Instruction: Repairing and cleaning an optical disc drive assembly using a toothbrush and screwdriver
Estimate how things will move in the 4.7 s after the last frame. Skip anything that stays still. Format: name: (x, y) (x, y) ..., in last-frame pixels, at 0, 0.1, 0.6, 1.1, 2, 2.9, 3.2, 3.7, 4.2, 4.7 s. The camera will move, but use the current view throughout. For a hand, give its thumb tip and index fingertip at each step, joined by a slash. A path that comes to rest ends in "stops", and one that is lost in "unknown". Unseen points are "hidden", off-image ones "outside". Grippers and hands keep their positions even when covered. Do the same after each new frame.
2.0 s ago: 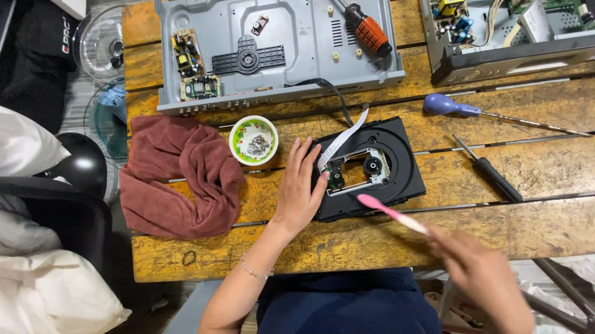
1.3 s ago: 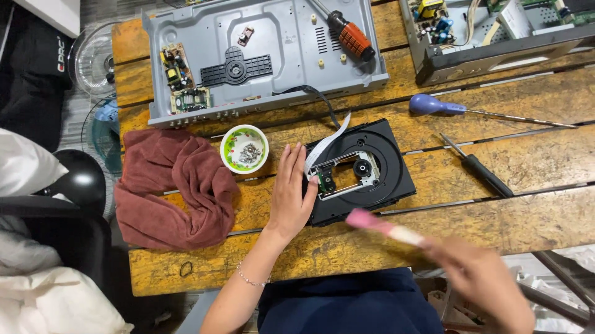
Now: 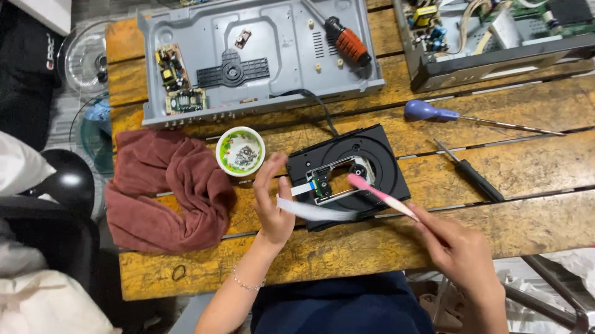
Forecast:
pink and white toothbrush: (388, 199) (391, 195) (390, 188) (393, 188) (414, 163) (457, 161) (448, 174) (436, 178) (428, 175) (428, 194)
black optical disc drive assembly: (348, 178) (348, 178) (348, 178) (348, 178) (351, 180) (345, 174) (349, 167) (333, 166) (342, 163) (346, 172)
left hand: (285, 180)/(274, 162) (281, 185)/(264, 170) (327, 225)/(326, 226) (313, 217)/(312, 228) (344, 233)/(351, 193) (339, 220)/(344, 203) (334, 205)/(337, 190) (310, 150)/(303, 161) (322, 139)/(325, 121) (305, 185)/(307, 167)
right hand: (420, 230)/(413, 207) (424, 228)/(417, 206) (424, 224)/(418, 201) (421, 225)/(418, 202) (424, 200)/(426, 178) (442, 202)/(449, 178) (449, 215)/(457, 199) (445, 199)/(450, 191) (438, 196)/(447, 184) (486, 192)/(499, 184)

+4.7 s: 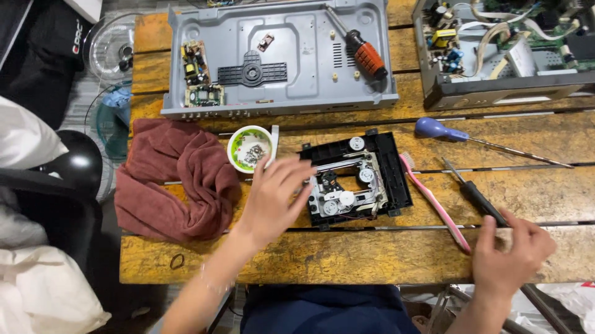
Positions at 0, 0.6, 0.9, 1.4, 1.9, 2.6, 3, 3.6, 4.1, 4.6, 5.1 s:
black optical disc drive assembly: (354, 178) (354, 178) (353, 182) (366, 191) (351, 190) (348, 192) (342, 191) stops
black plastic disc clamp bracket: (252, 73) (252, 73) (252, 73) (252, 73) (252, 73) (252, 73) (252, 73) (258, 75) (270, 55) (375, 158) (355, 183)
left hand: (313, 188)/(316, 171) (319, 234)/(323, 212) (344, 231)/(356, 196) (348, 226)/(356, 190) (321, 154)/(324, 151) (277, 172)/(318, 133) (289, 162)/(297, 162) (253, 133)/(257, 121) (327, 201)/(331, 190) (287, 157)/(308, 141) (331, 196)/(338, 168)
right hand: (490, 216)/(504, 210) (484, 212)/(499, 203) (488, 211)/(500, 203) (515, 221)/(512, 217) (390, 205)/(414, 170) (376, 213)/(396, 178) (371, 207)/(389, 163) (272, 64)/(271, 52) (283, 73)/(287, 57) (404, 188)/(383, 157) (333, 219)/(342, 189)

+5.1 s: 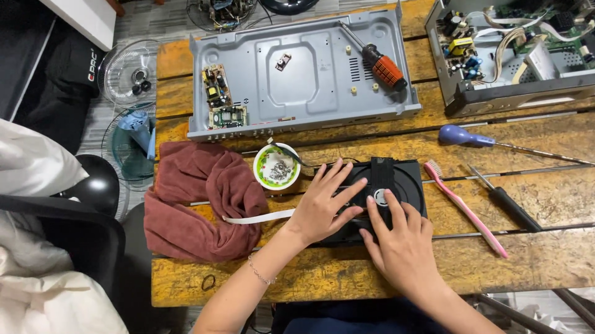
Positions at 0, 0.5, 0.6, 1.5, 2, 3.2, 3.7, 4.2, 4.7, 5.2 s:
black plastic disc clamp bracket: (382, 195) (387, 197) (387, 197) (384, 198) (392, 201) (383, 200) stops
left hand: (361, 209)/(366, 181) (361, 209)/(367, 186) (361, 209)/(367, 188) (360, 210)/(363, 191) (362, 213)/(365, 192) (367, 214)/(368, 196) (392, 211)/(391, 165) (394, 227)/(391, 167) (395, 233)/(393, 168) (392, 239)/(392, 171)
right hand: (362, 232)/(370, 201) (376, 230)/(380, 204) (374, 229)/(380, 205) (369, 233)/(378, 207) (381, 234)/(386, 210) (381, 245)/(389, 211) (390, 252)/(388, 218) (401, 251)/(400, 224) (401, 245)/(401, 224) (397, 248)/(394, 236)

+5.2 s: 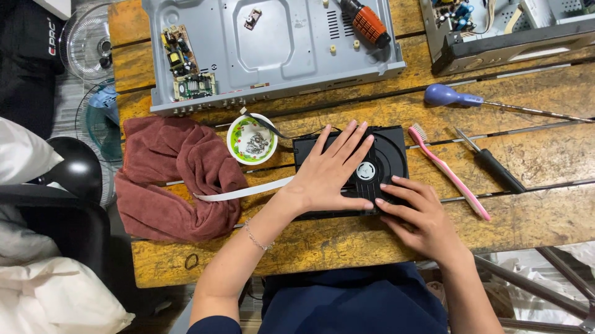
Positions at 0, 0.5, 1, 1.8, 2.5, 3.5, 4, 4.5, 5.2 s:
left hand: (375, 209)/(374, 138) (371, 216)/(375, 137) (382, 218)/(377, 154) (378, 215)/(372, 151) (381, 213)/(369, 130) (378, 214)/(367, 143) stops
right hand: (380, 218)/(377, 206) (385, 191)/(374, 169) (263, 132)/(262, 132) (256, 132)/(258, 124) (368, 120)/(372, 117) (377, 115)/(370, 113) (376, 115)/(370, 114) (374, 114)/(366, 113) (372, 119)/(366, 116)

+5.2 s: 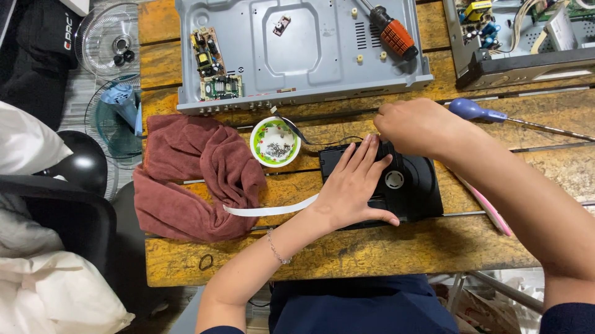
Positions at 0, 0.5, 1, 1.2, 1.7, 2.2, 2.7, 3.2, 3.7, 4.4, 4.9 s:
black-handled screwdriver: hidden hidden hidden (512, 180) (510, 182) (557, 137) (437, 117) (431, 121) (426, 110) stops
left hand: (399, 227)/(391, 157) (400, 227)/(391, 157) (401, 162)/(389, 133) (394, 143)/(394, 133) (385, 144)/(388, 136) (388, 146)/(393, 128) (386, 146)/(387, 110) (388, 148)/(390, 114) (388, 147)/(390, 118) (388, 147)/(390, 121) (389, 147)/(387, 125)
right hand: (394, 133)/(387, 129) (390, 136)/(395, 127) (468, 167)/(474, 161) (503, 183)/(510, 174) (519, 203)/(537, 194) outside (435, 115)/(438, 101) (429, 120)/(432, 103) (406, 116)/(411, 81) (406, 121)/(418, 88) (404, 114)/(412, 84)

